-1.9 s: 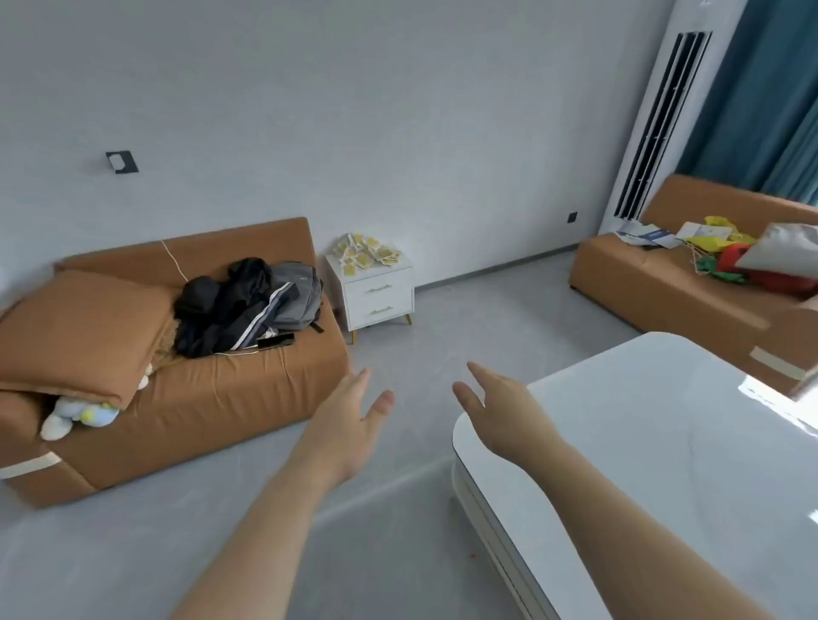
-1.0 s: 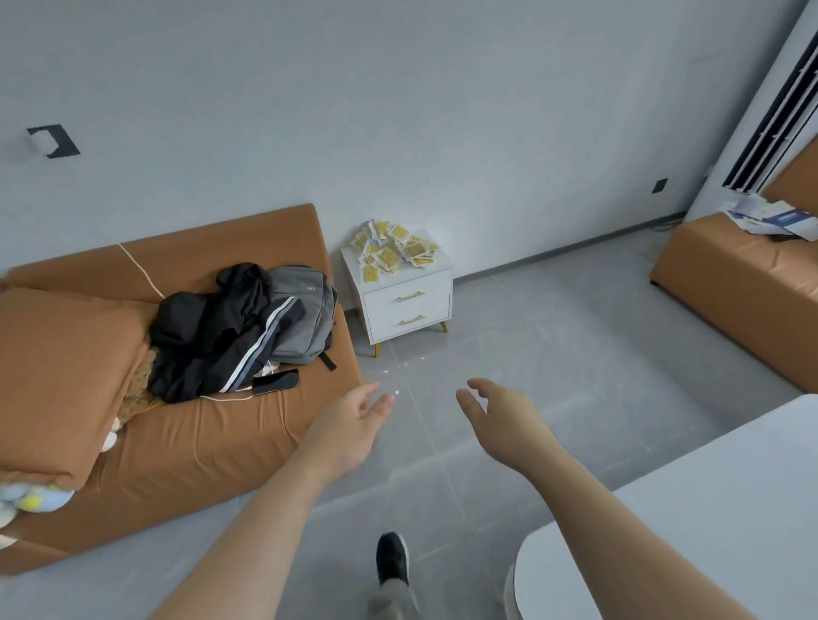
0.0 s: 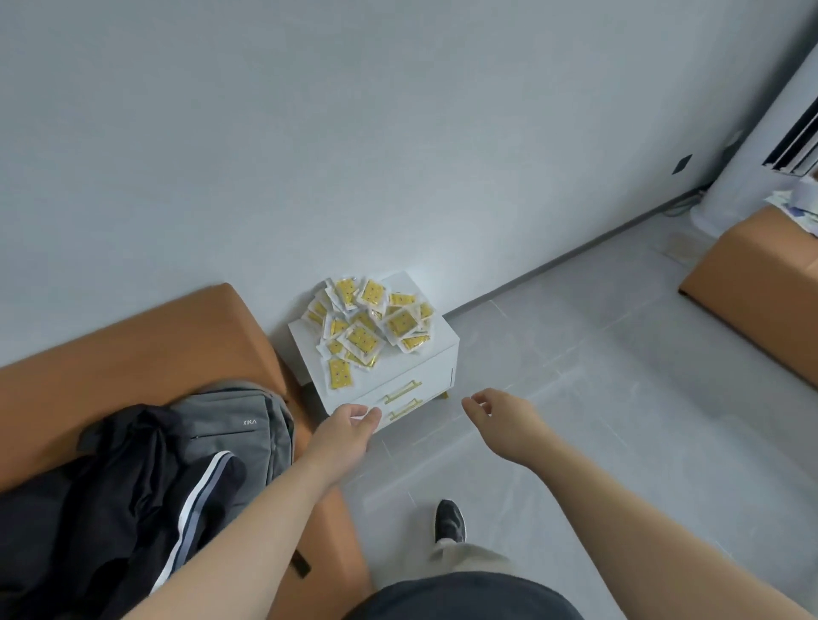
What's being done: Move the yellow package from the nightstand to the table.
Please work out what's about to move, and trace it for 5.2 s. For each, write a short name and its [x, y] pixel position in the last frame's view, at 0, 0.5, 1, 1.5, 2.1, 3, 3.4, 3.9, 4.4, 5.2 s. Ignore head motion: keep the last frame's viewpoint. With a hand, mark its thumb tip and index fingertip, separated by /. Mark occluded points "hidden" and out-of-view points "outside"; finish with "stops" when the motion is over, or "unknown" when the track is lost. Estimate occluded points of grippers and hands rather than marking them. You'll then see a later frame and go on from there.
bunch of yellow packets: [354, 349] [354, 349] [354, 349] [358, 345] [354, 349] [350, 352] [350, 352] [347, 333] [348, 254] [598, 182]
bunch of yellow packets: [406, 323] [406, 323] [406, 323] [407, 322] [409, 320] [407, 318] [405, 312] [408, 312] [419, 263] [669, 247]
left hand: [381, 404]/[372, 411] [344, 334]/[340, 341] [357, 329]/[329, 342] [365, 343]/[320, 343] [357, 339]/[327, 358] [353, 343]/[339, 361] [351, 341]/[336, 359] [349, 323]/[340, 333] [351, 240]/[336, 257] [609, 170]/[606, 173]
right hand: [466, 397]/[470, 401] [416, 309]/[428, 329] [404, 315]/[421, 322] [391, 318]/[420, 312] [398, 319]/[421, 312] [404, 311]/[420, 312] [401, 308]/[414, 306] [400, 303]/[422, 308] [411, 257]/[434, 263] [660, 240]/[683, 246]

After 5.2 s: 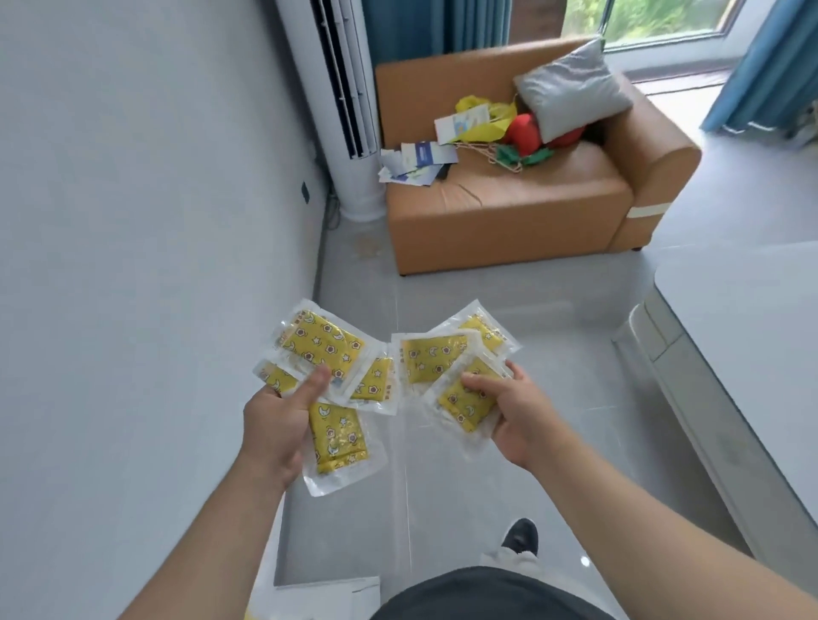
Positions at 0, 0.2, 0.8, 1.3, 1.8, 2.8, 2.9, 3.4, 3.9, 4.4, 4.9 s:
bunch of yellow packets: [330, 384] [390, 330] [507, 236] [643, 200] [752, 179] [764, 296] [757, 302] stops
bunch of yellow packets: [456, 367] [514, 311] [625, 217] [749, 208] outside outside outside outside [811, 299] [803, 301] [803, 301]
left hand: [331, 371]/[326, 366] [419, 292]/[411, 290] [548, 170]/[540, 177] [699, 125]/[691, 134] outside outside outside outside/[817, 240] outside/[817, 236] outside outside
right hand: [457, 386]/[469, 360] [526, 314]/[536, 297] [636, 195]/[646, 192] [759, 174]/[776, 179] outside outside outside outside outside outside outside

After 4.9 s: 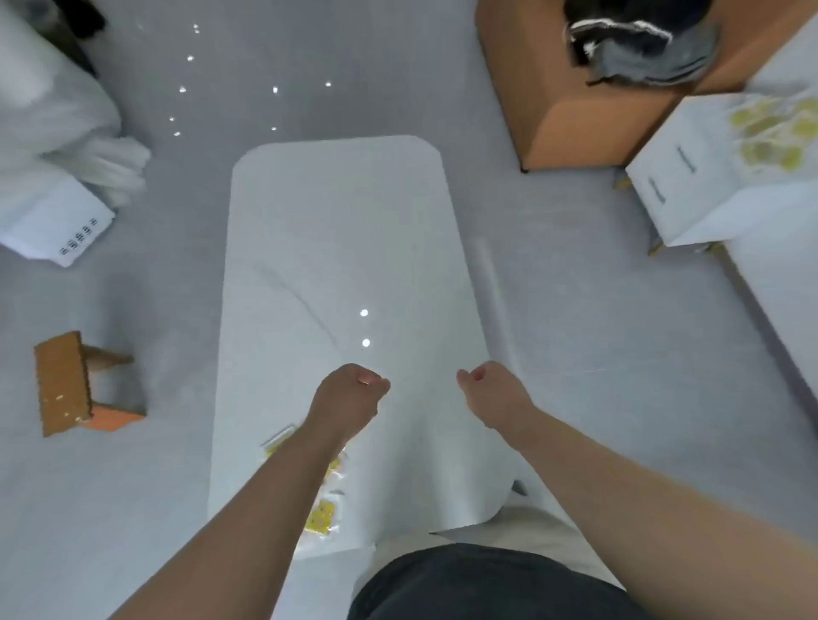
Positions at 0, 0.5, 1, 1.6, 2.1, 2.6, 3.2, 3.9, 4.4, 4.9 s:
bunch of yellow packets: hidden [762, 155] [762, 155] [762, 155] [762, 155] [762, 155] [761, 153] [746, 171] [781, 167] [794, 183]
bunch of yellow packets: hidden hidden hidden hidden hidden hidden [816, 101] [816, 101] [816, 101] [805, 130]
left hand: [384, 382]/[384, 385] [726, 342]/[716, 342] outside outside outside outside [784, 91]/[786, 93] [772, 109]/[770, 113] [789, 114]/[779, 117] [795, 147]/[758, 133]
right hand: [463, 372]/[471, 390] [785, 366]/[784, 388] outside outside outside outside [793, 128]/[782, 148] [775, 138]/[765, 164] [804, 139]/[802, 150] [814, 156]/[812, 167]

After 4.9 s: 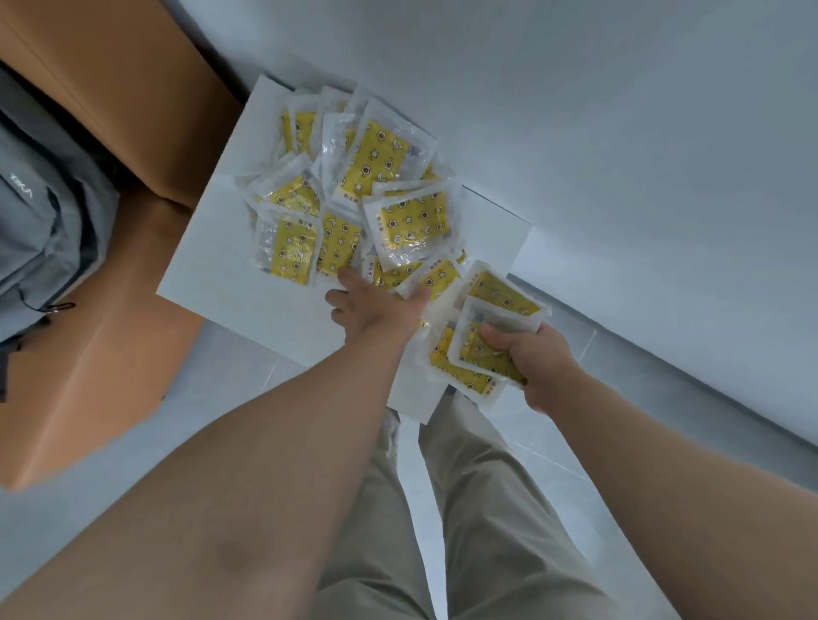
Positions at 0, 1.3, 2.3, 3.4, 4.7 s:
bunch of yellow packets: [486, 335] [483, 285] [508, 308] [486, 491] outside
bunch of yellow packets: [415, 276] [389, 277] [310, 306] [210, 399] outside
left hand: [431, 287]/[347, 275] [390, 269]/[366, 270] [313, 276]/[274, 271] [207, 367]/[174, 350] outside
right hand: [476, 334]/[489, 322] [471, 283]/[488, 269] [500, 310]/[511, 290] [477, 478]/[483, 423] outside

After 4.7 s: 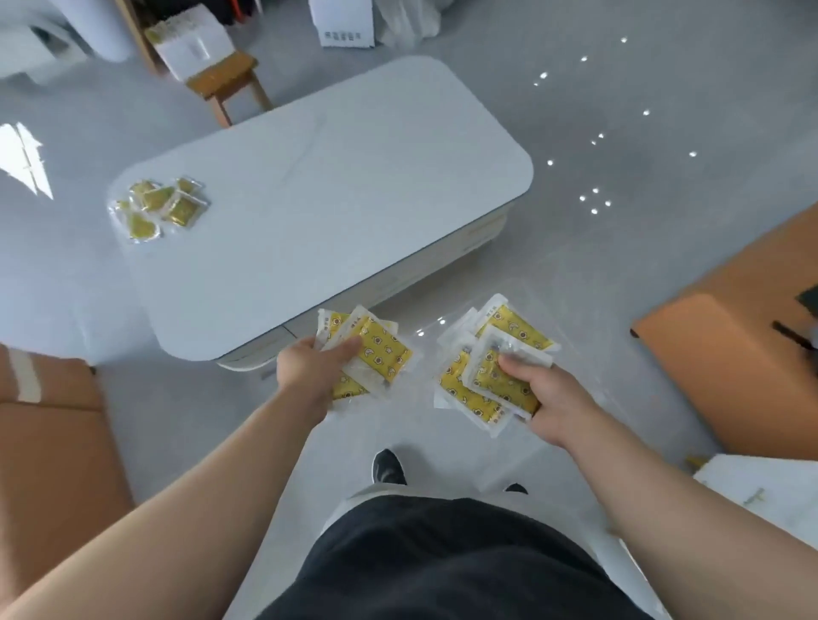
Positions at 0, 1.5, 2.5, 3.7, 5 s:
bunch of yellow packets: [496, 363] [242, 139] [194, 161] [172, 90] hidden
bunch of yellow packets: [364, 350] [206, 178] [215, 197] [215, 197] hidden
left hand: [363, 337]/[346, 340] [199, 167]/[192, 173] [194, 202]/[188, 198] [263, 157]/[264, 156] outside
right hand: [494, 359]/[494, 350] [262, 166]/[266, 167] [201, 166]/[223, 166] [332, 169]/[319, 182] outside

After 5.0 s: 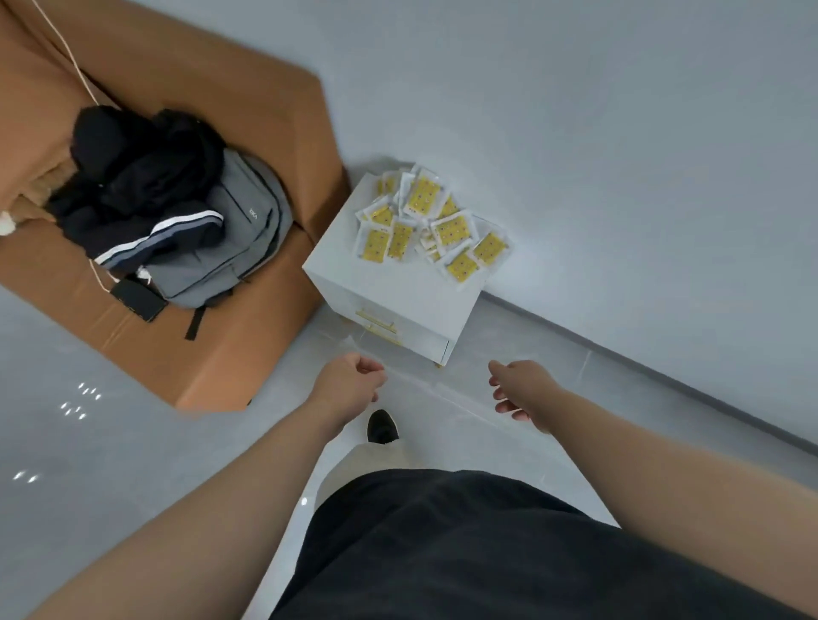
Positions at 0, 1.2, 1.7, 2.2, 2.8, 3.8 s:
bunch of yellow packets: [460, 245] [460, 245] [460, 245] [453, 247] [449, 237] [442, 254]
left hand: [381, 373]/[381, 373] [423, 233]/[424, 236] [418, 255]/[419, 255] [403, 239]/[364, 233] [402, 236]/[356, 214] [393, 230]/[350, 223]
right hand: [498, 371]/[493, 391] [482, 233]/[493, 248] [473, 258]/[486, 274] [444, 244]/[465, 266] [441, 222]/[450, 245] [442, 236]/[460, 259]

